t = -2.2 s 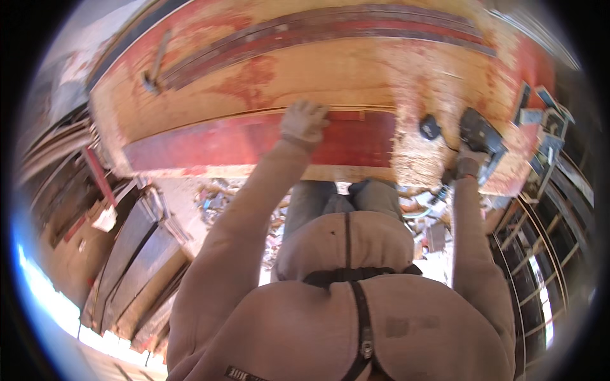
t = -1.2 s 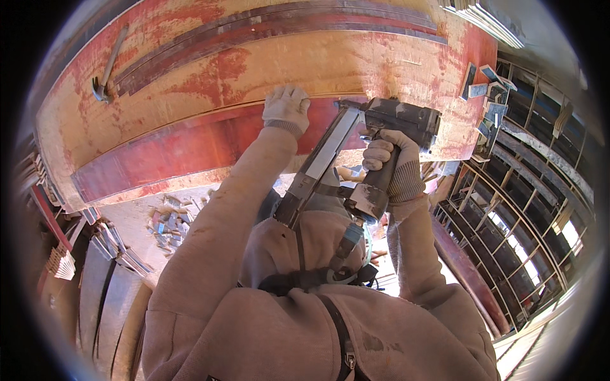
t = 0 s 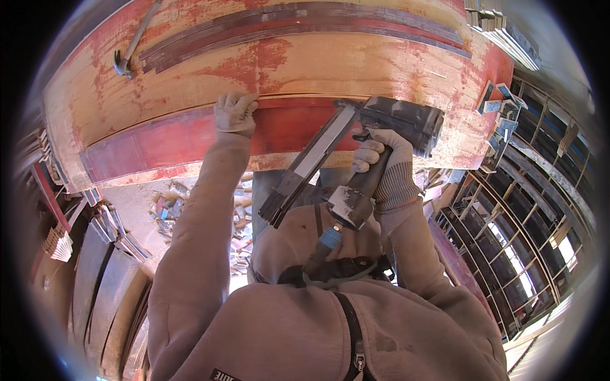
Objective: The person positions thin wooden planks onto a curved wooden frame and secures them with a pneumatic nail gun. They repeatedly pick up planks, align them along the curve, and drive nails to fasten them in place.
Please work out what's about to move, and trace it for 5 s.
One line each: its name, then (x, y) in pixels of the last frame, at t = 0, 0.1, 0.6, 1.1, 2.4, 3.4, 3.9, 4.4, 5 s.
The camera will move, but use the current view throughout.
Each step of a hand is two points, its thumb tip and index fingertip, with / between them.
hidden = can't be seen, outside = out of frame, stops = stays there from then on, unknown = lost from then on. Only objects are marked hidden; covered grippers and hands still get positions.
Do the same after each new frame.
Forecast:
black pneumatic nail gun: (383, 122) (365, 115) (313, 116) (250, 127) (118, 154) (94, 168) (83, 172) (107, 173) (146, 172)
wide red-purple wooden board: (262, 127) (262, 127) (262, 127) (262, 127) (262, 127) (262, 127) (262, 127) (210, 142) (192, 135)
thin dark wooden strip: (262, 102) (263, 102) (230, 106) (211, 108) (153, 123) (119, 138) (107, 143) (131, 135) (162, 121)
left hand: (254, 105)/(256, 97) (255, 104)/(257, 96) (199, 110)/(199, 105) (173, 116)/(172, 110) (109, 140)/(106, 135) (96, 146)/(96, 142) (92, 148)/(91, 144) (98, 148)/(96, 141) (98, 146)/(97, 141)
right hand: (376, 131)/(364, 133) (362, 127)/(351, 130) (312, 126)/(300, 130) (247, 137)/(239, 141) (120, 165)/(121, 165) (97, 178)/(99, 175) (84, 181)/(88, 179) (114, 178)/(113, 189) (152, 174)/(150, 180)

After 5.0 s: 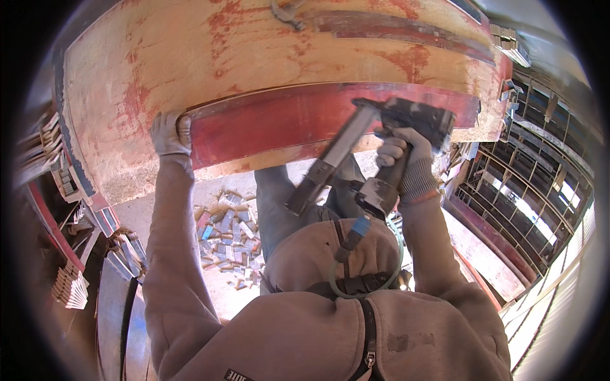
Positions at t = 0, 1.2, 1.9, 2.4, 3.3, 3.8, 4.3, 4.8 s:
black pneumatic nail gun: (398, 124) (483, 116) stops
claw hammer with wooden handle: (289, 10) (289, 10) (289, 10) (289, 10) (289, 10) outside (362, 131) (338, 146)
wide red-purple wooden board: (329, 114) (429, 94) (377, 104) (337, 104) (349, 112) (323, 109) (325, 106) (304, 111)
left hand: (188, 116)/(182, 110) (390, 116)/(404, 110) (403, 138)/(400, 116) (298, 161)/(297, 140) (287, 155)/(295, 146) (284, 148)/(294, 129) (263, 151)/(267, 137) (256, 156)/(263, 139)
right hand: (399, 127)/(395, 134) (494, 106)/(481, 105) (441, 126)/(445, 108) (440, 123)/(450, 106) (410, 42)/(403, 32) outside (359, 147)/(358, 136) (327, 155)/(329, 139)

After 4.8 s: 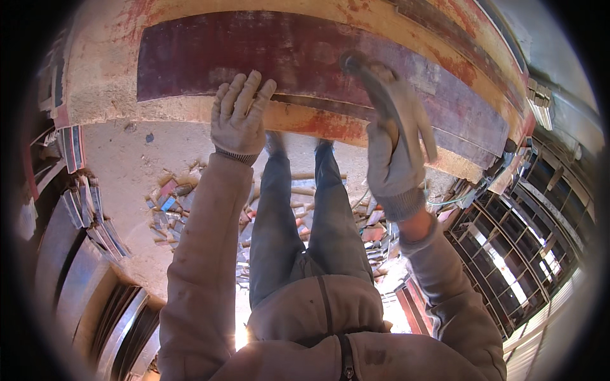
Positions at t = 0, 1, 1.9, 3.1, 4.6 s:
claw hammer with wooden handle: (387, 107) (459, 152) (497, 170) (514, 127) (514, 127)
wide red-purple wooden board: (338, 65) (443, 106) (471, 123) (339, 162) hidden
left hand: (253, 103)/(271, 81) (386, 135)/(409, 107) (445, 152)/(468, 138) (309, 183)/(306, 160) unknown
right hand: (360, 121)/(368, 102) (451, 160)/(458, 154) (491, 171)/(487, 178) (533, 215)/(536, 194) unknown

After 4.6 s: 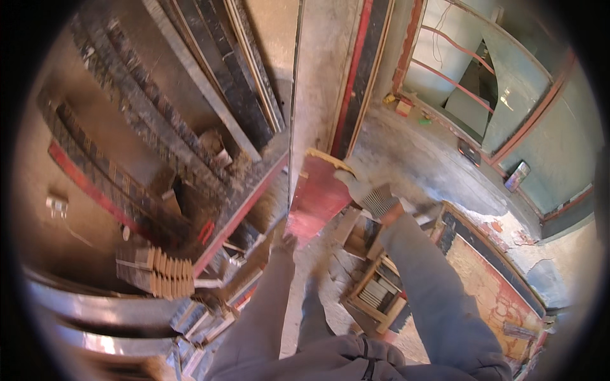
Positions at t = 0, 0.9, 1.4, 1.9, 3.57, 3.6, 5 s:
wide red-purple wooden board: (316, 195) (312, 162) hidden hidden hidden hidden hidden
wide red-purple wooden board: (490, 364) (490, 364) (490, 364) (490, 364) (527, 376) (527, 376) (497, 369)
left hand: (279, 229)/(283, 229) (348, 315)/(351, 311) (437, 376)/(441, 369) (478, 374)/(481, 360) (520, 374)/(521, 368) (519, 377)/(521, 369) (485, 375)/(481, 380)
right hand: (337, 174)/(345, 167) outside outside outside unknown

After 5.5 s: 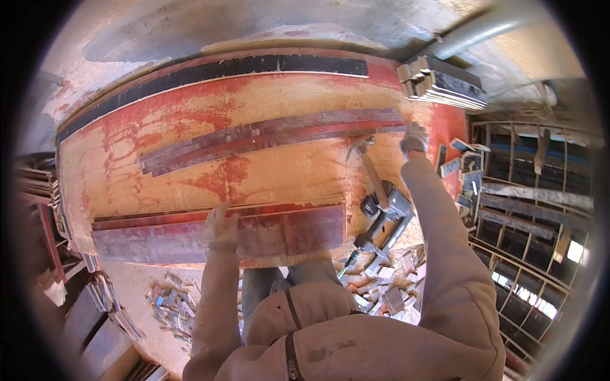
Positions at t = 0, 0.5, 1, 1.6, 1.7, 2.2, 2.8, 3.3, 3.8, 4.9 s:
thin dark wooden strip: (276, 140) (306, 166) (240, 224) (232, 211) (225, 216) (206, 208) (206, 208) (224, 217) stops
black and blue tape measure: (370, 206) (370, 206) (370, 206) (370, 206) (368, 206) (364, 228) (357, 263) (380, 212) (374, 210) (363, 203)
left hand: (235, 215)/(226, 203) (274, 174)/(276, 158) (197, 235)/(199, 221) (182, 226)/(186, 214) (193, 223)/(194, 212) (331, 245)/(321, 236) (305, 264)/(302, 255) (285, 219)/(285, 206) stops
right hand: (407, 137)/(408, 125) (415, 160)/(419, 149) (323, 222)/(321, 208) (376, 212)/(375, 196) (371, 208)/(374, 193) (371, 219)/(373, 196) (351, 265)/(353, 260) (375, 210)/(382, 211) (378, 215)/(380, 208) (368, 222)/(392, 213)

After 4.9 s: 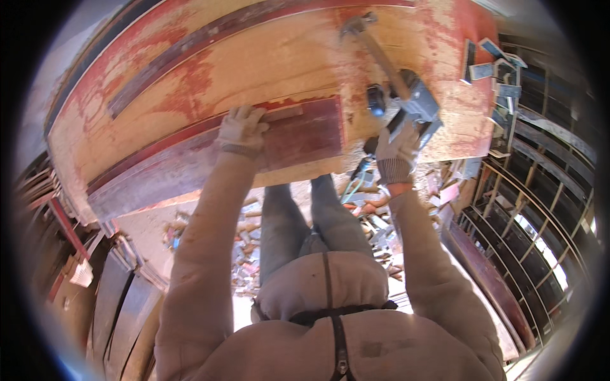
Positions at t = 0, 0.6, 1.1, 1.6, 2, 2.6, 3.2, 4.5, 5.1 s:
black pneumatic nail gun: (417, 110) (469, 156) (365, 127) (365, 122) (354, 120) (326, 123) (293, 133) (199, 154) (159, 173)
thin dark wooden strip: (203, 136) (199, 142) (201, 140) (203, 141) (201, 143) (213, 137) (209, 135) (192, 139) (186, 142)
left hand: (264, 127)/(264, 111) (265, 124)/(264, 109) (270, 124)/(268, 110) (273, 125)/(273, 111) (237, 137)/(235, 120) (209, 145)/(208, 128) (178, 157)/(177, 142) (147, 171)/(142, 157) (121, 184)/(118, 174)
right hand: (378, 124)/(409, 114) (470, 162)/(465, 175) (349, 141)/(363, 157) (338, 134)/(334, 140) (322, 133)/(335, 148) (279, 145)/(275, 147) (235, 161)/(233, 166) (146, 188)/(145, 193) (117, 203)/(117, 205)

